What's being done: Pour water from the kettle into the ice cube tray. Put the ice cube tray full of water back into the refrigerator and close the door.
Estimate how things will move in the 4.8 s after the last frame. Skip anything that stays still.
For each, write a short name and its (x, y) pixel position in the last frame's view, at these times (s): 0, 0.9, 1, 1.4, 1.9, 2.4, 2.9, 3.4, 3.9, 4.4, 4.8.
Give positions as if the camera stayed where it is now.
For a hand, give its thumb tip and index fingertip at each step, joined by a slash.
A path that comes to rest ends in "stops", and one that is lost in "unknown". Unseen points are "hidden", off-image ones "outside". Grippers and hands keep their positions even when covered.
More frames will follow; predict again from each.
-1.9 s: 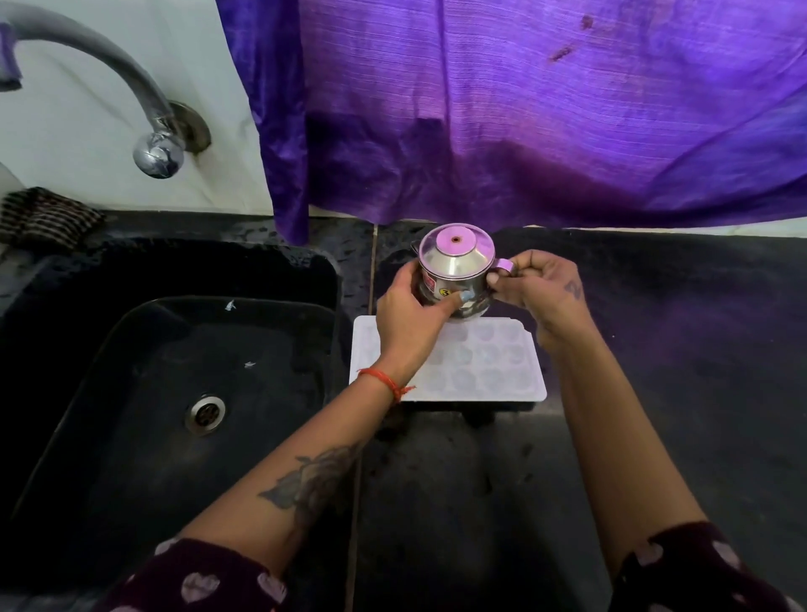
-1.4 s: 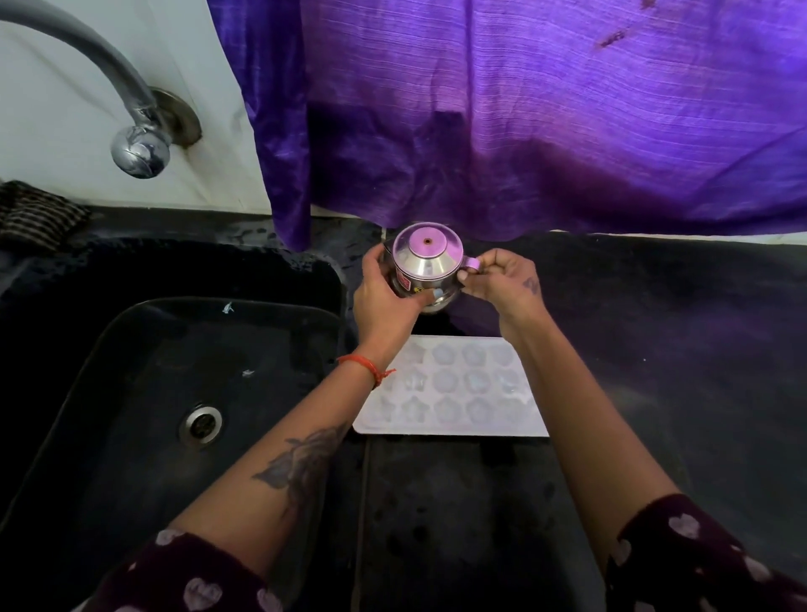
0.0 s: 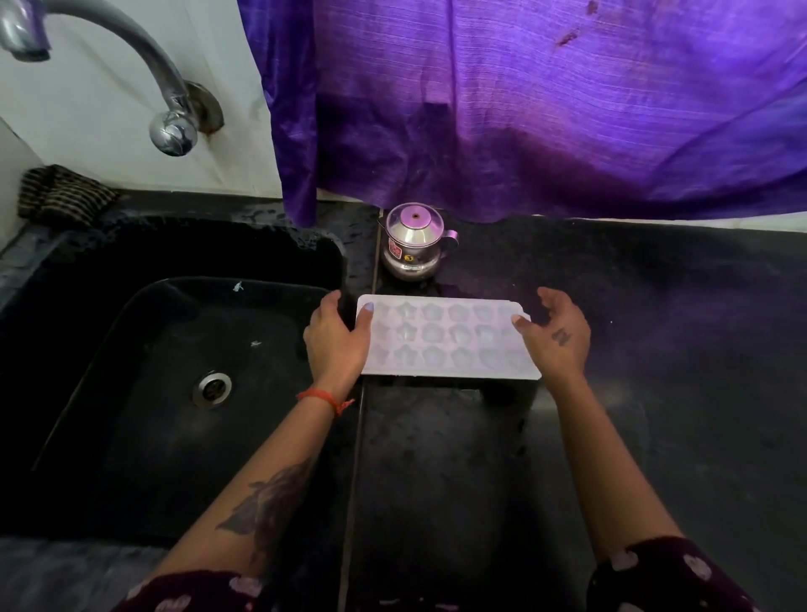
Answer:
white ice cube tray: (446, 337) (442, 339) (439, 341) (401, 340) (291, 386) (156, 490) outside outside outside hidden hidden
left hand: (368, 303)/(336, 292) (362, 346)/(355, 339) (358, 350)/(351, 343) (315, 365)/(312, 357) (190, 449)/(184, 440) outside/(5, 604) outside outside unknown
right hand: (515, 314)/(539, 291) (518, 352)/(521, 344) (517, 352)/(520, 343) (482, 340)/(484, 326) (380, 359)/(381, 343) (268, 427)/(271, 403) (163, 506)/(162, 478) outside outside outside unknown

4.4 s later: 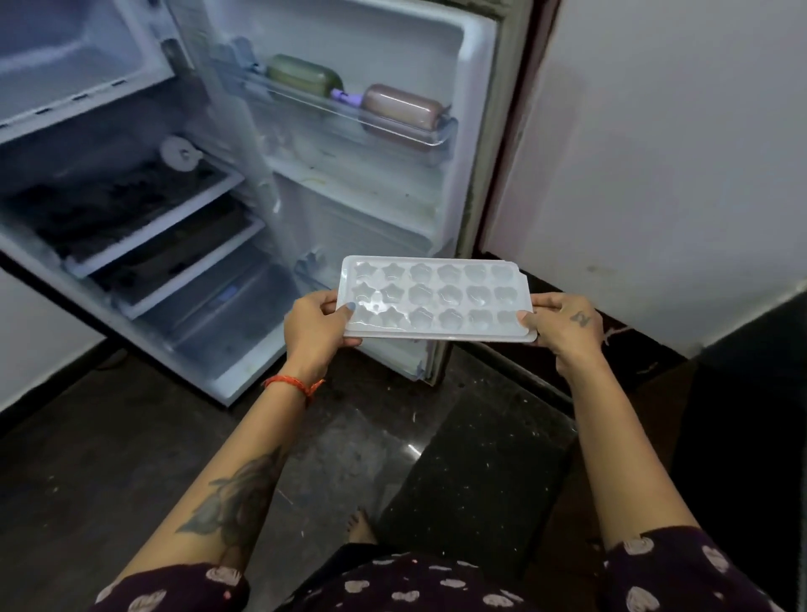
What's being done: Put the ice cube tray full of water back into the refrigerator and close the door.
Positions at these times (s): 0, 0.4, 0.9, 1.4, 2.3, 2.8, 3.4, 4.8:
white ice cube tray: (435, 298) (336, 273) (239, 254) (179, 223) (86, 176) (78, 147) (51, 99) hidden
left hand: (351, 303)/(350, 297) (250, 291)/(251, 287) (153, 286)/(152, 283) (97, 263)/(92, 259) (5, 216)/outside outside outside unknown
right hand: (515, 313)/(525, 299) (410, 277)/(416, 265) (317, 244)/(315, 231) (251, 201)/(249, 191) (156, 152)/(151, 141) (147, 123)/(142, 114) (124, 79)/(121, 74) unknown

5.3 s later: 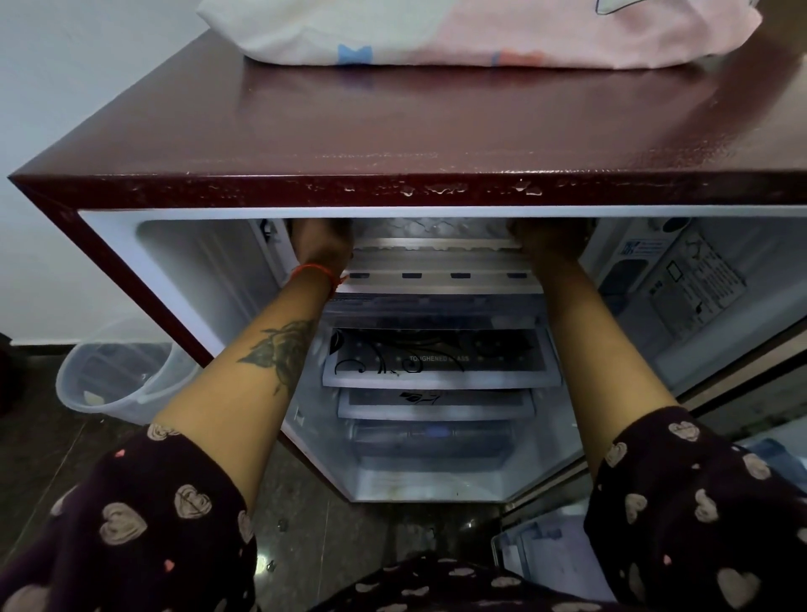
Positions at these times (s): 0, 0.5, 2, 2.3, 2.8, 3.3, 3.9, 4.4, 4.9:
white ice cube tray: hidden (433, 222) (425, 247) stops
maroon refrigerator door: (772, 461) (772, 461) (772, 461) (772, 461) (772, 461) (772, 461) (772, 461) outside outside

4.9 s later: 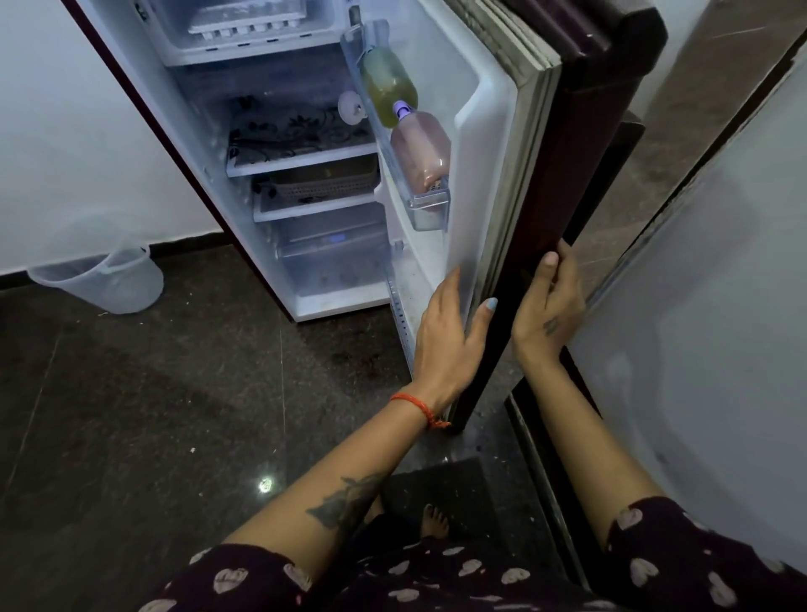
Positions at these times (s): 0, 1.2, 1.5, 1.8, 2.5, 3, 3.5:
maroon refrigerator door: (460, 208) (339, 183) (317, 155) (308, 152) (272, 104) (258, 83) (229, 65)
left hand: (493, 298)/(457, 261) (261, 267)/(228, 251) (191, 237)/(182, 232) (164, 206)/(146, 209) (134, 155)/(120, 153) (129, 126)/(112, 122) (131, 115)/(109, 107)
right hand: (553, 257)/(553, 238) (320, 240)/(342, 219) (230, 225)/(261, 208) (199, 192)/(218, 201) (143, 145)/(166, 156) (139, 128)/(156, 125) (141, 120)/(159, 119)

